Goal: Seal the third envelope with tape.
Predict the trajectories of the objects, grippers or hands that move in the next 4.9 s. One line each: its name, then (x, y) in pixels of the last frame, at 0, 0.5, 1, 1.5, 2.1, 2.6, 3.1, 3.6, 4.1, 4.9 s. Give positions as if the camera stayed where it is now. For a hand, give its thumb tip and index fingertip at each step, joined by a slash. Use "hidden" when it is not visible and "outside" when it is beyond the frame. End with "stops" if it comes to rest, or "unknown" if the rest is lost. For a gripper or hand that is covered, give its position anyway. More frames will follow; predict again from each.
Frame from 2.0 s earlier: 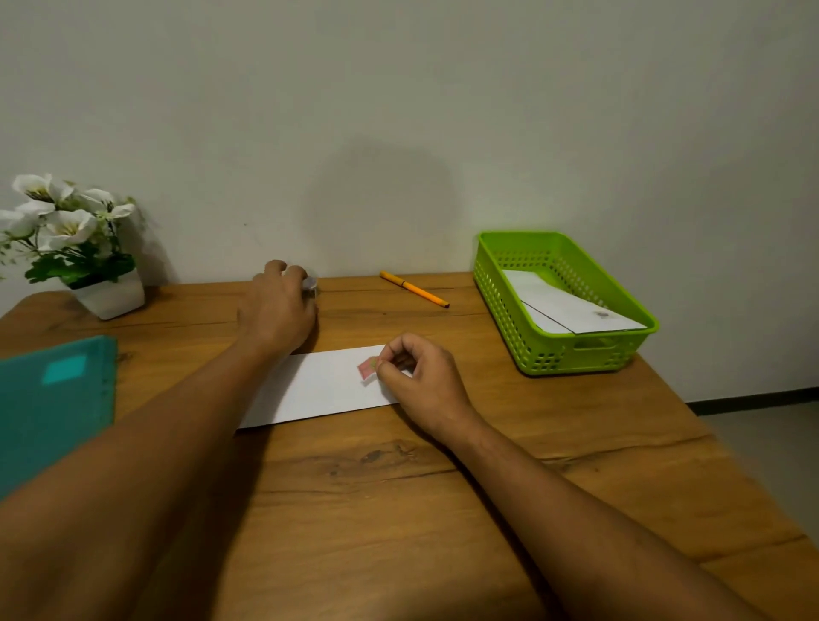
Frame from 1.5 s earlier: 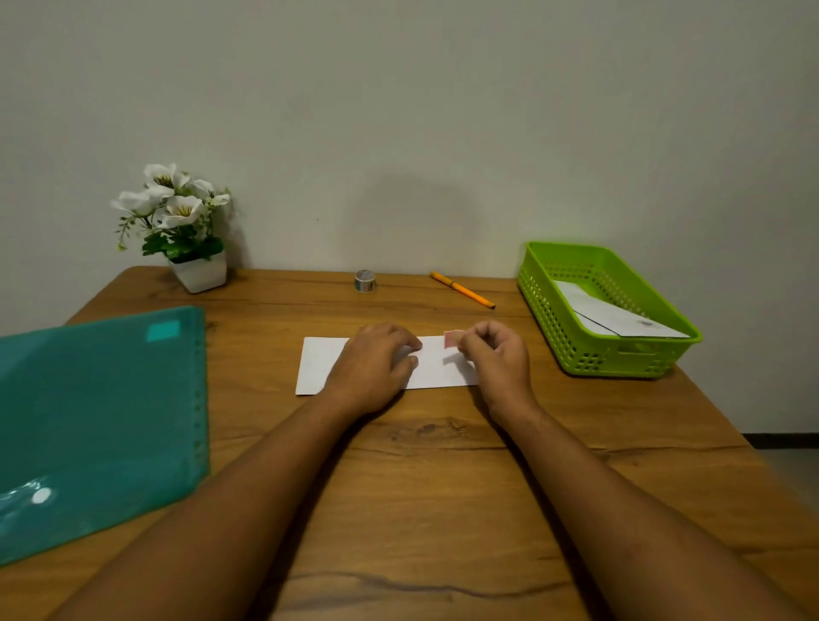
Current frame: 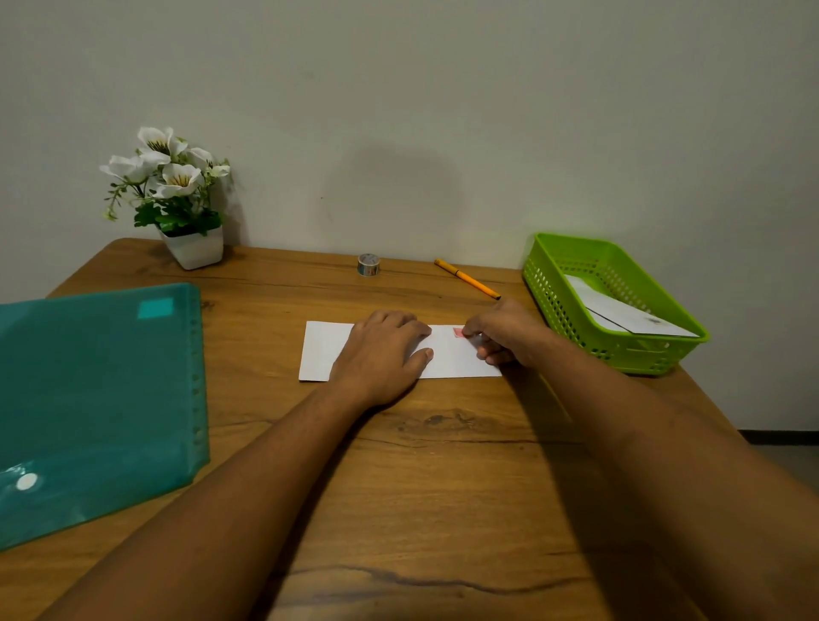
right hand: (462, 334)/(475, 331) (461, 333)/(473, 333) (462, 335)/(472, 336) (455, 334)/(480, 332) (458, 324)/(480, 325) (448, 328)/(478, 329) (465, 326)/(466, 329) (444, 333)/(453, 328) (444, 340)/(457, 323) (447, 344)/(453, 334)

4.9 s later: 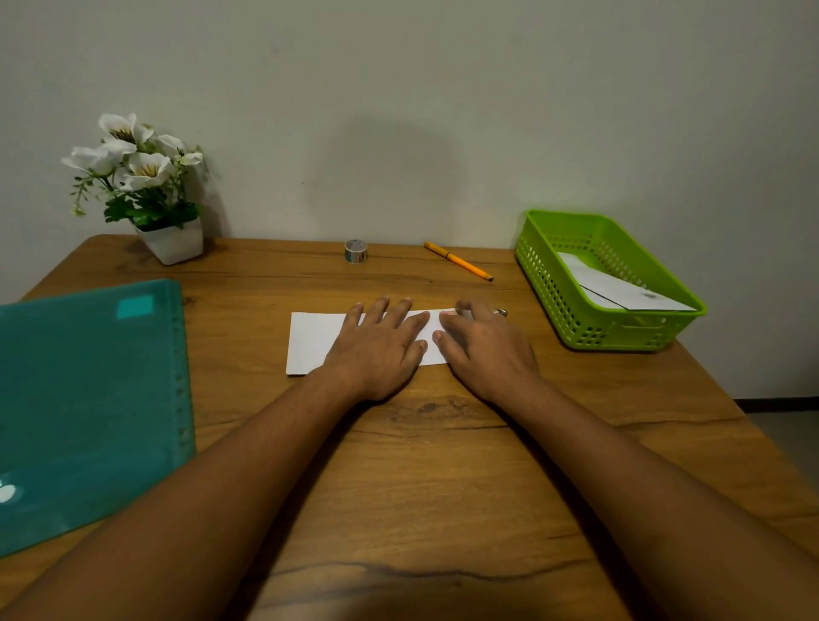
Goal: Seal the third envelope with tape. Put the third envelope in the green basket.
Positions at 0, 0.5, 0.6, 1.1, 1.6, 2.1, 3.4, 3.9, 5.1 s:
white envelope: (389, 339) (389, 339) (389, 339) (400, 340) (393, 358) (401, 340) (659, 293) (637, 285) (633, 283)
pink stamp-like piece of tape: hidden (452, 317) (452, 317) (452, 317) (454, 326) (486, 319) (706, 309) (687, 305) (682, 303)
teal plastic folder: (67, 403) (67, 403) (67, 403) (67, 403) (67, 403) (67, 403) (67, 403) (67, 403) (123, 390)
left hand: (424, 336)/(425, 305) (425, 336)/(426, 306) (424, 336)/(425, 306) (388, 324)/(381, 291) (324, 345)/(295, 282) (302, 290)/(293, 258) (557, 281)/(555, 288) (478, 295)/(475, 299) (299, 350)/(254, 312)
right hand: (439, 330)/(445, 319) (441, 327)/(462, 311) (440, 330)/(464, 321) (439, 347)/(455, 316) (446, 361)/(478, 322) (500, 346)/(497, 334) (682, 322)/(684, 320) (670, 302)/(664, 331) (402, 353)/(422, 321)

